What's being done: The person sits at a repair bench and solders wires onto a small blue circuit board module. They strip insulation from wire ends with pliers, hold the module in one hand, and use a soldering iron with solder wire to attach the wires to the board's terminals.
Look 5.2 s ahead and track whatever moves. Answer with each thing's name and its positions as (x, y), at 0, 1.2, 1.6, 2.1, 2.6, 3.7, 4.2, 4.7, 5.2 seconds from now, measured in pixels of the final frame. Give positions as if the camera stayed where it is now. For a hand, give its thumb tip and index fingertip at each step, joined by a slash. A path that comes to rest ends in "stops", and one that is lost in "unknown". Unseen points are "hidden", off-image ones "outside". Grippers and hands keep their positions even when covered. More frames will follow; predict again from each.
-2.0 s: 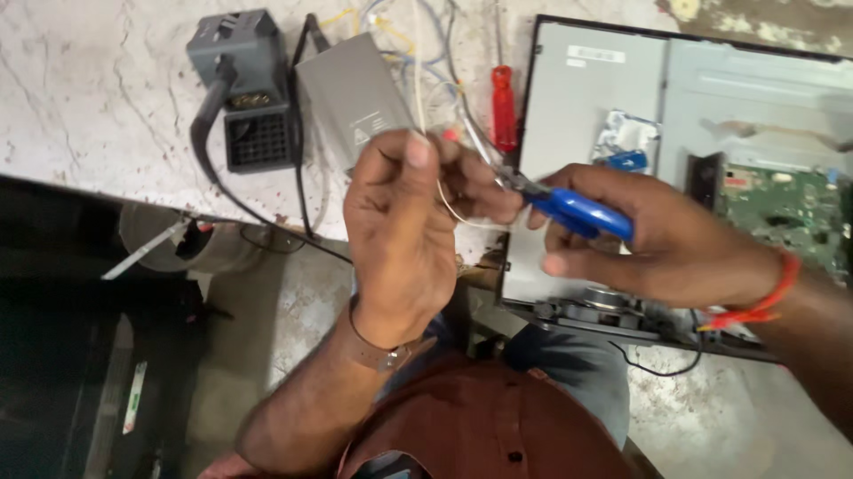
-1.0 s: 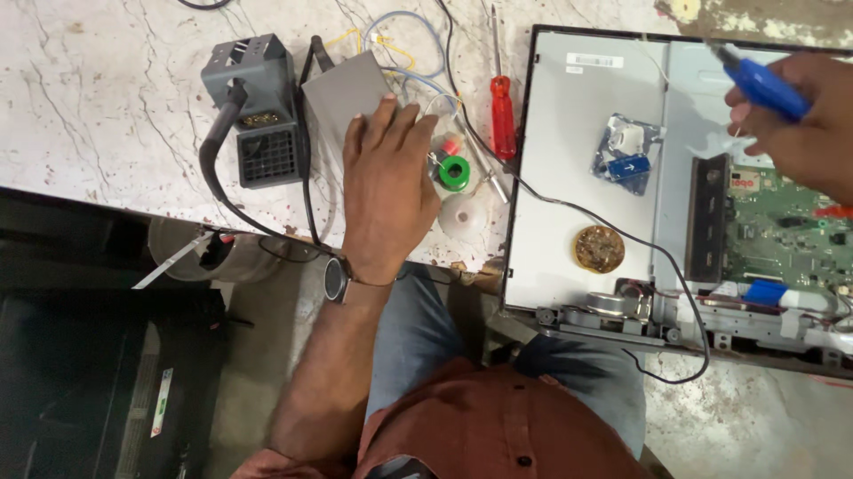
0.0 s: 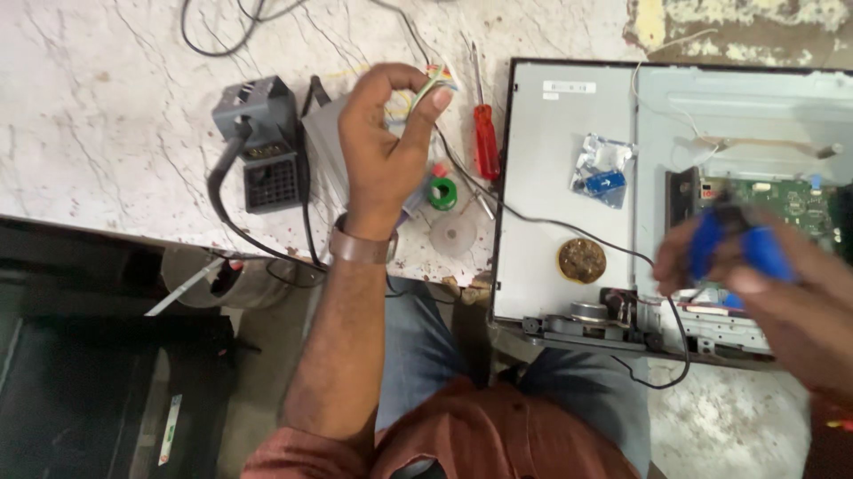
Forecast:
blue-handled cutting pliers: (730, 239) (575, 174) (548, 210) (532, 225) (530, 257) (492, 298) (526, 250) (556, 256) (633, 265)
multicolored wire bundle with white connector: (432, 87) (429, 255) (417, 280) (427, 286) (306, 286) (271, 287) (352, 283) (350, 291) (48, 365)
left hand: (441, 93)/(428, 89) (472, 259)/(464, 219) (467, 288)/(450, 241) (457, 292)/(435, 251) (412, 279)/(347, 239) (411, 279)/(342, 242) (425, 283)/(358, 242) (415, 276)/(341, 237) (60, 380)/outside
right hand: (724, 277)/(680, 248) (519, 243)/(529, 192) (489, 279)/(504, 228) (489, 292)/(497, 236) (494, 305)/(499, 268) (474, 315)/(478, 302) (462, 291)/(489, 252) (479, 287)/(516, 249) (726, 267)/(768, 241)

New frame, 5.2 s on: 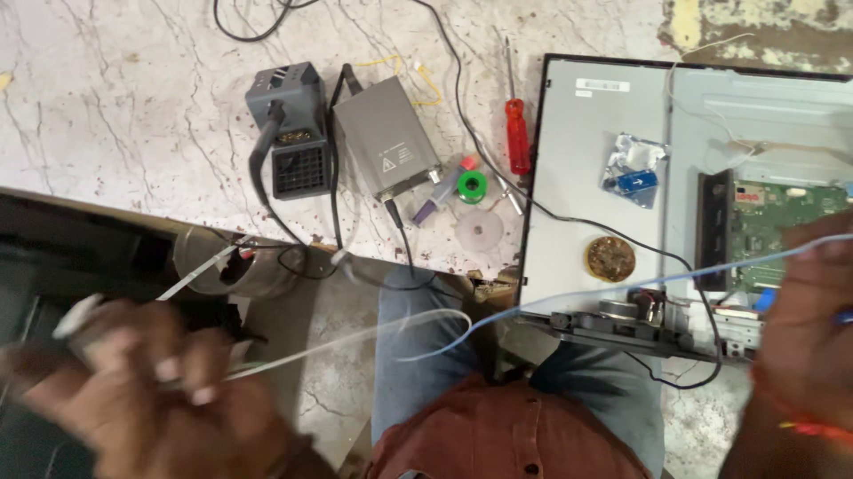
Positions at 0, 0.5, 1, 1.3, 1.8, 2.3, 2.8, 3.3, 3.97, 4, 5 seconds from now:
blue-handled cutting pliers: (690, 259) (798, 273) (792, 253) (829, 215) (744, 347) (617, 368) (607, 360) (598, 356) (604, 349) (608, 347) hidden
blue wire: (640, 282) (605, 359) (594, 345) (643, 308) (561, 239) (571, 225) (569, 217) (561, 214) (521, 284) (522, 280) (685, 331)
left hand: (115, 351)/(44, 339) (308, 411)/(304, 365) (525, 389)/(549, 345) (524, 397)/(551, 404) (514, 359)/(553, 318) (522, 366)/(574, 308) (526, 345)/(571, 291) (520, 340)/(560, 284) (505, 341)/(540, 286) (502, 341)/(536, 286) outside/(234, 423)
right hand: (781, 265)/(829, 239) (733, 284)/(778, 236) (684, 287)/(749, 242) (769, 233)/(818, 198) (702, 351)/(702, 311) (622, 396)/(612, 326) (615, 392)/(610, 325) (602, 383)/(595, 313) (616, 369)/(611, 324) (619, 364)/(617, 321) (680, 266)/(700, 255)

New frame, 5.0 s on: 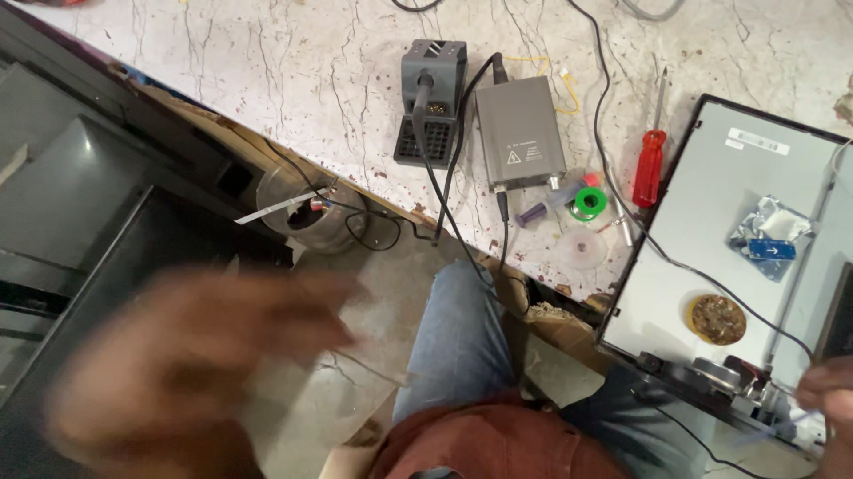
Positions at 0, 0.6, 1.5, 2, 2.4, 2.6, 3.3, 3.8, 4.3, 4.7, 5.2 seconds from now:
blue-handled cutting pliers: hidden outside (627, 454) (778, 198) (747, 174) stops
blue wire: (773, 428) (804, 472) (538, 351) (543, 385) (553, 378) (568, 379) (606, 408) (590, 413) (562, 405) (550, 399) (519, 345)
blue wire: (353, 362) outside (434, 7) stops
left hand: (272, 398)/(353, 352) outside (515, 303)/(534, 286) (564, 339)/(577, 327) (580, 333)/(589, 317) (602, 341)/(610, 328) (622, 375)/(626, 368) (608, 378)/(618, 377) (592, 368)/(599, 369) (559, 342)/(560, 343) (498, 338)/(492, 337)
right hand: (788, 359)/(816, 355) (780, 404)/(782, 404) (638, 468)/(616, 419) (773, 233)/(808, 193) (714, 253)/(723, 206) (663, 370)/(669, 330) (637, 384)/(645, 378) (625, 391)/(642, 387) (609, 379)/(626, 376) (575, 370)/(585, 371) (548, 350)/(544, 340)

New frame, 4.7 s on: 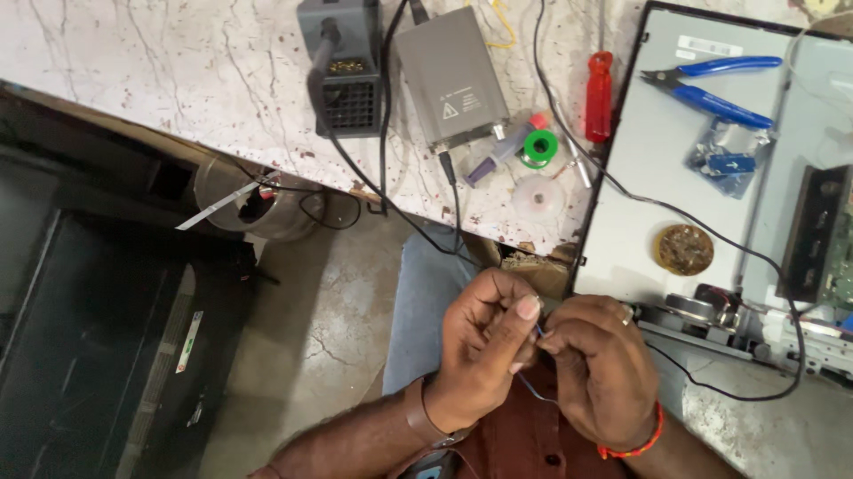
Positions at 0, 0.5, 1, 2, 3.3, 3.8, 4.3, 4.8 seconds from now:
blue wire: (526, 366) (485, 320) (376, 306) (481, 302) hidden hidden hidden outside
soldering iron: (321, 60) (321, 60) (329, 68) outside (621, 413) hidden hidden hidden
left hand: (528, 305)/(530, 305) (461, 316)/(456, 315) (375, 314)/(370, 307) (479, 310)/(472, 306) (469, 4)/(464, 1) outside outside outside
right hand: (549, 330)/(558, 332) (517, 317)/(508, 312) (325, 92)/(286, 2) (709, 469)/(696, 431) (697, 439)/(670, 431) (725, 440)/(695, 418) unknown

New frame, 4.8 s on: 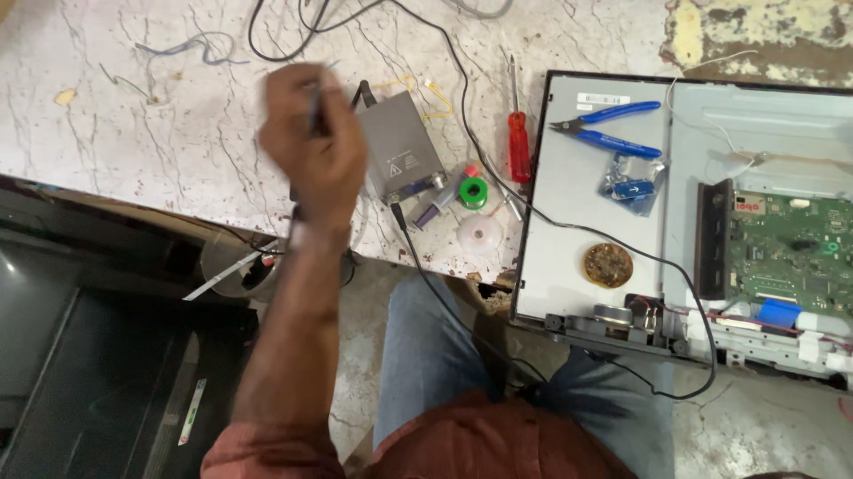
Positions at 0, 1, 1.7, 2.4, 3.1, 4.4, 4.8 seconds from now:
blue wire: (320, 93) (474, 323) (477, 329) stops
left hand: (336, 84)/(336, 88) (492, 317)/(481, 316) stops
right hand: outside/(672, 464) (578, 407)/(587, 379) (575, 411)/(581, 386) (572, 413)/(581, 389) (575, 409)/(584, 386) (567, 415)/(576, 393) (575, 418)/(584, 391)

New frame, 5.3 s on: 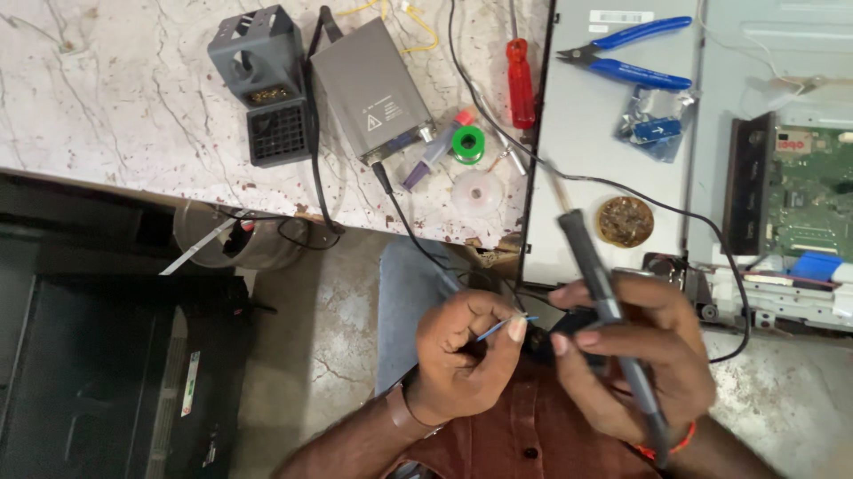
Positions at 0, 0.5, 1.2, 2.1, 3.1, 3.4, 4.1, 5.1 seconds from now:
blue wire: (498, 327) (506, 339) (523, 359) (482, 312) (491, 321) (488, 320) (493, 325) (521, 386)
soldering iron: (593, 273) (566, 279) (579, 306) (597, 346) (585, 356) (599, 355) (590, 359) (594, 341)
left hand: (516, 324)/(508, 315) (528, 336)/(520, 330) (526, 361)/(522, 356) (500, 301)/(494, 297) (510, 308)/(505, 309) (508, 308)/(504, 310) (516, 315)/(511, 313) (533, 386)/(534, 386)
right hand: (556, 340)/(591, 330) (540, 347)/(565, 333) (560, 382)/(576, 371) (620, 412)/(614, 396) (631, 418)/(610, 405) (634, 417)/(614, 404) (632, 427)/(612, 405) (598, 363)/(615, 350)

